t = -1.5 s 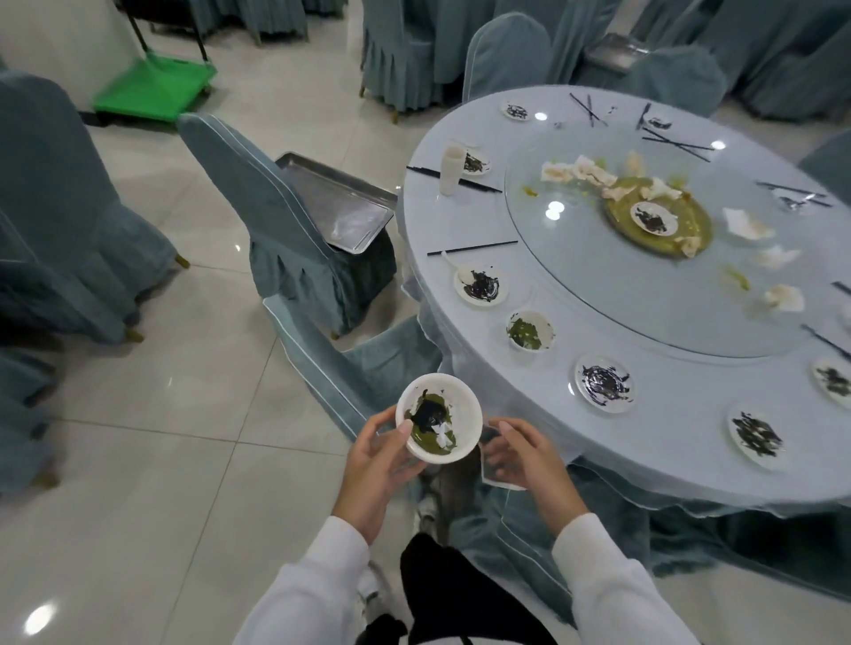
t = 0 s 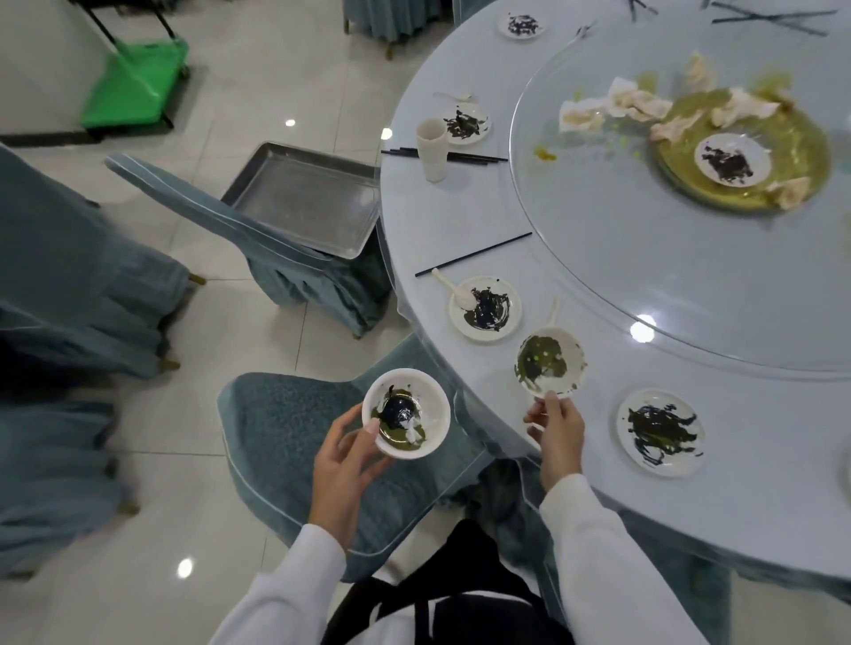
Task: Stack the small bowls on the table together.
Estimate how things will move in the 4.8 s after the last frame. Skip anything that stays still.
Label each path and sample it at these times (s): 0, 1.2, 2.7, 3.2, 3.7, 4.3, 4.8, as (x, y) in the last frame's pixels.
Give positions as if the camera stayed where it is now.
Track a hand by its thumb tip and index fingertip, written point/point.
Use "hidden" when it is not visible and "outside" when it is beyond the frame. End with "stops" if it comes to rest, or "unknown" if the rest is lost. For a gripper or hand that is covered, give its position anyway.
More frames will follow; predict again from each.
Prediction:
white bowl with green sauce: (549, 363) (76, 468) (148, 233) (177, 164) (261, 172) (382, 189) (416, 187)
left hand: (376, 424)/(369, 404) (31, 481)/(71, 452) (123, 238)/(146, 234) (152, 167)/(169, 164) (243, 171)/(246, 173) (348, 187)/(366, 189) (385, 185)/(398, 184)
right hand: (551, 395)/(536, 405) (150, 447)/(173, 459) (197, 233)/(194, 238) (215, 177)/(214, 182) (290, 190)/(292, 189) (403, 212)/(406, 202) (429, 209)/(437, 199)

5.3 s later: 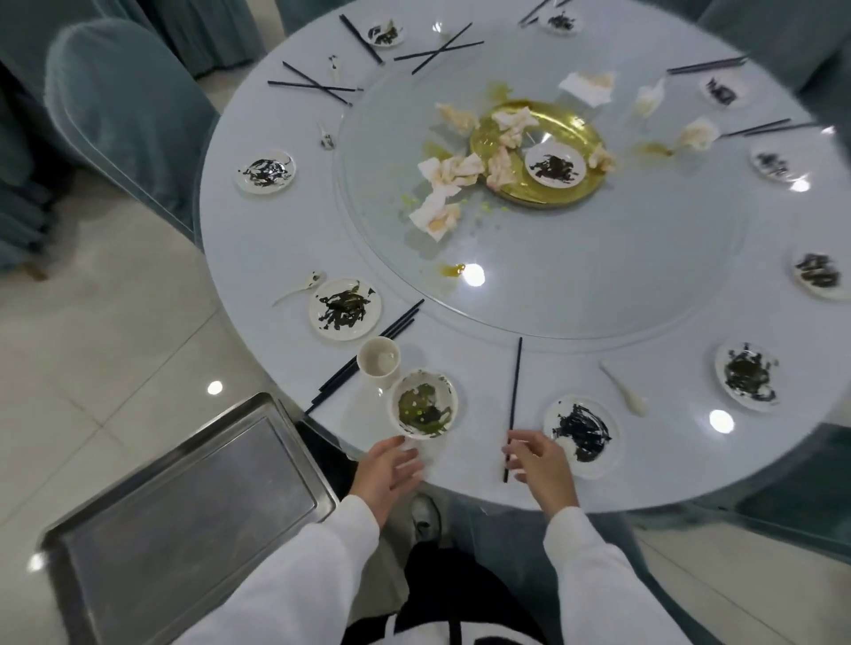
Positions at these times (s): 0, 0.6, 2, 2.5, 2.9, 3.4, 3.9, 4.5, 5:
white ceramic spoon: (553, 450) (554, 448) (619, 424) (627, 417) (630, 410) stops
small white plate with thick black sauce: (581, 434) (581, 434) (581, 434) (581, 434) (581, 434) (573, 449) (447, 564) outside outside
left hand: (405, 452)/(407, 442) (419, 488)/(428, 483) (456, 493)/(464, 490) (431, 498)/(443, 494) (418, 510)/(426, 501) (398, 545)/(407, 528) outside/(334, 627) outside outside
right hand: (515, 446)/(508, 438) (526, 451)/(525, 461) (629, 447)/(631, 445) (638, 457)/(637, 452) (606, 471)/(610, 474) (594, 498)/(603, 494) (483, 622)/(487, 629) outside outside

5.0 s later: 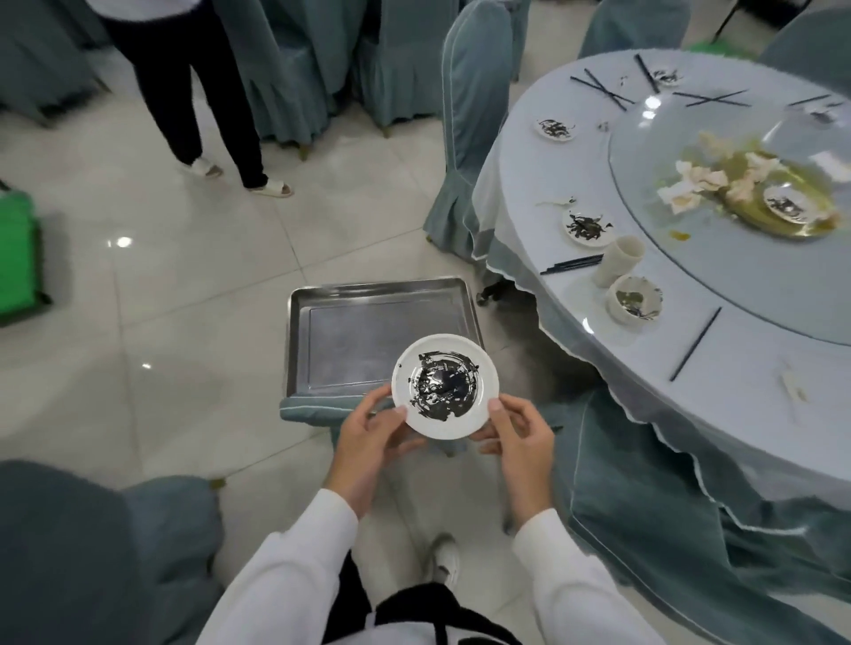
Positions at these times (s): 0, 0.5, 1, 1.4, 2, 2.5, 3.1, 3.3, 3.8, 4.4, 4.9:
small white plate with thick black sauce: (444, 386) (277, 323) (174, 275) (187, 195) (269, 158) (307, 126) (345, 95) (385, 102) (466, 103) (530, 118) (558, 135)
left hand: (404, 412)/(402, 390) (225, 342)/(228, 323) (123, 290)/(127, 279) (147, 204)/(149, 195) (232, 153)/(238, 145) (281, 114)/(291, 108) (322, 89)/(336, 82) (361, 92)/(376, 87) (449, 91)/(458, 90) (517, 107)/(527, 108) (545, 121)/(555, 120)
right hand: (494, 404)/(493, 401) (317, 341)/(316, 338) (214, 279)/(214, 279) (222, 203)/(222, 201) (296, 179)/(295, 176) (316, 152)/(311, 154) (345, 118)/(342, 120) (384, 127)/(383, 128) (464, 133)/(462, 132) (508, 159)/(510, 160) (539, 188)/(540, 189)

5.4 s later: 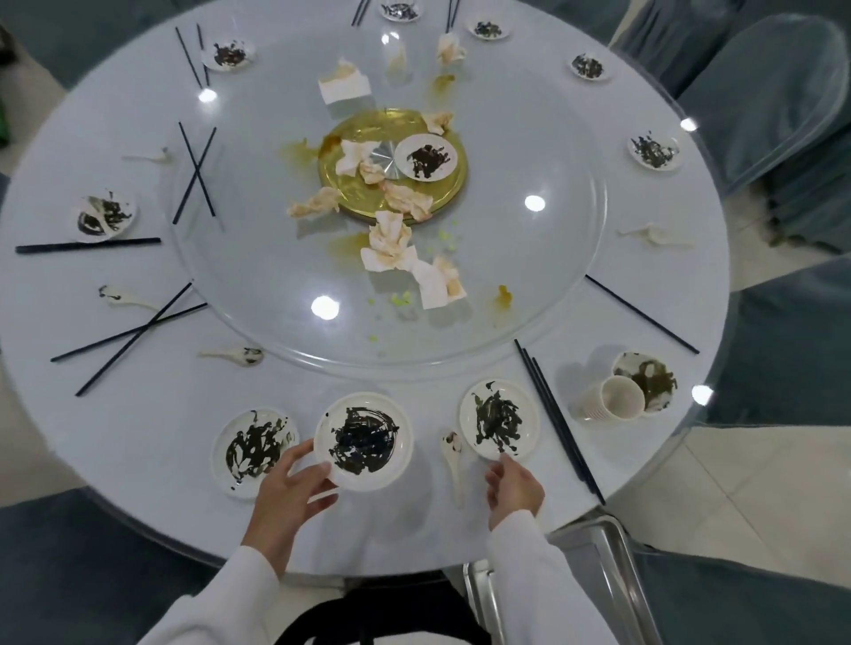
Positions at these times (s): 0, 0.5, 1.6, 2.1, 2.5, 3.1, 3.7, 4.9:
small white plate with dark green streaks: (499, 419) (494, 427) (144, 558) (175, 566) (127, 538) (86, 521) (39, 566) outside
small white plate with dark splatters: (255, 451) (255, 451) (255, 451) (255, 451) (255, 451) (260, 450) (220, 451) outside
left hand: (328, 465)/(321, 442) (318, 468)/(310, 435) (72, 623)/(62, 578) (101, 618)/(104, 572) (84, 586)/(76, 553) (57, 576)/(37, 553) (7, 622)/outside outside
right hand: (500, 459)/(496, 461) (496, 468)/(502, 470) (199, 571)/(202, 567) (232, 578)/(240, 560) (247, 534)/(248, 529) (293, 468)/(299, 461) (250, 476)/(252, 468) outside

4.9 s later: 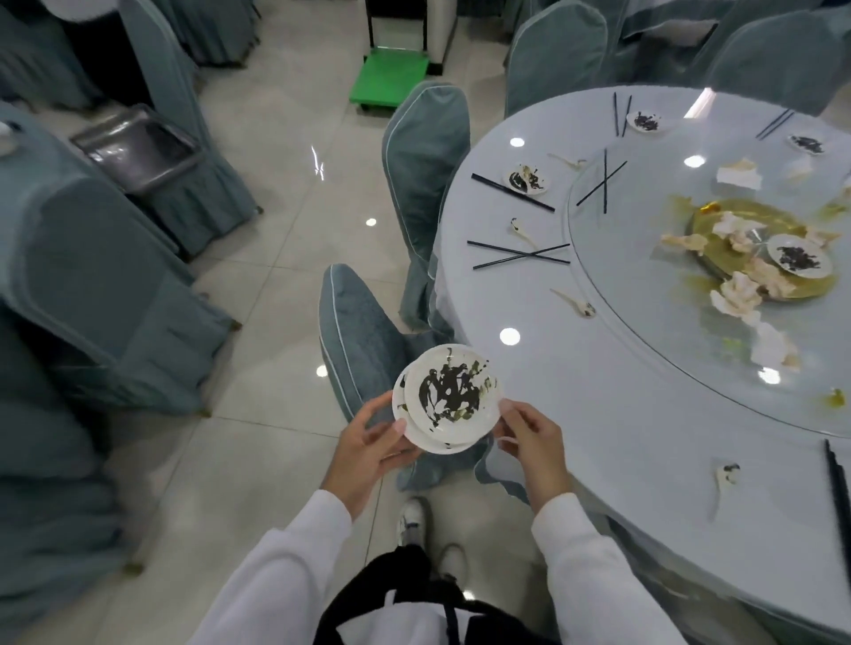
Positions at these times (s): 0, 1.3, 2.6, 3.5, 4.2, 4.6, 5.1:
small white plate with dark splatters: (452, 394) (210, 271) (343, 92) (448, 89) (463, 100) (470, 101) (463, 105)
white spoon stained with green sauce: (528, 178) (528, 178) (528, 178) (528, 178) (525, 177) (538, 187) (514, 199)
left hand: (408, 424)/(400, 398) (207, 303)/(211, 288) (337, 129)/(342, 123) (430, 115)/(434, 112) (442, 120)/(445, 119) (450, 123)/(454, 121) (445, 125)/(450, 124)
right hand: (504, 404)/(495, 409) (288, 287)/(284, 281) (391, 149)/(389, 145) (504, 174)/(507, 173) (525, 186)/(525, 187) (524, 193)/(521, 196) (506, 205)/(498, 207)

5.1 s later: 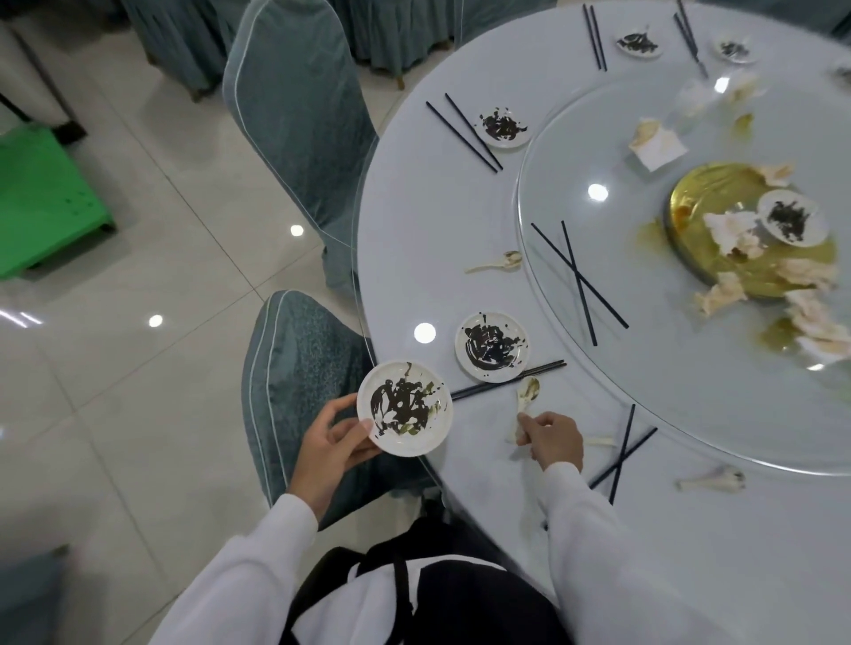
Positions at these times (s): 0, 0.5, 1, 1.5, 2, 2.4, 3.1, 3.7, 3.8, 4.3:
small white plate with dark splatters: (404, 408) (378, 398) (387, 391) (362, 381) (246, 375) (105, 410) hidden hidden hidden hidden
small white plate with dark sauce swirl: (492, 346) (492, 347) (491, 342) (476, 328) (406, 340) (242, 378) (115, 344) (180, 202) (204, 193) (315, 169)
left hand: (370, 422)/(364, 401) (345, 420)/(334, 399) (355, 410)/(345, 389) (327, 406)/(316, 382) (206, 400)/(202, 372) (84, 431)/(86, 398) (21, 376)/(33, 352) (118, 209)/(126, 195) (144, 197)/(154, 184) (269, 160)/(278, 150)
right hand: (524, 418)/(524, 436) (507, 381)/(502, 396) (508, 373)/(508, 377) (503, 356)/(509, 358) (425, 374)/(431, 375) (258, 396)/(259, 397) (136, 335)/(146, 326) (204, 196)/(199, 176) (226, 190)/(225, 172) (342, 203)/(344, 191)

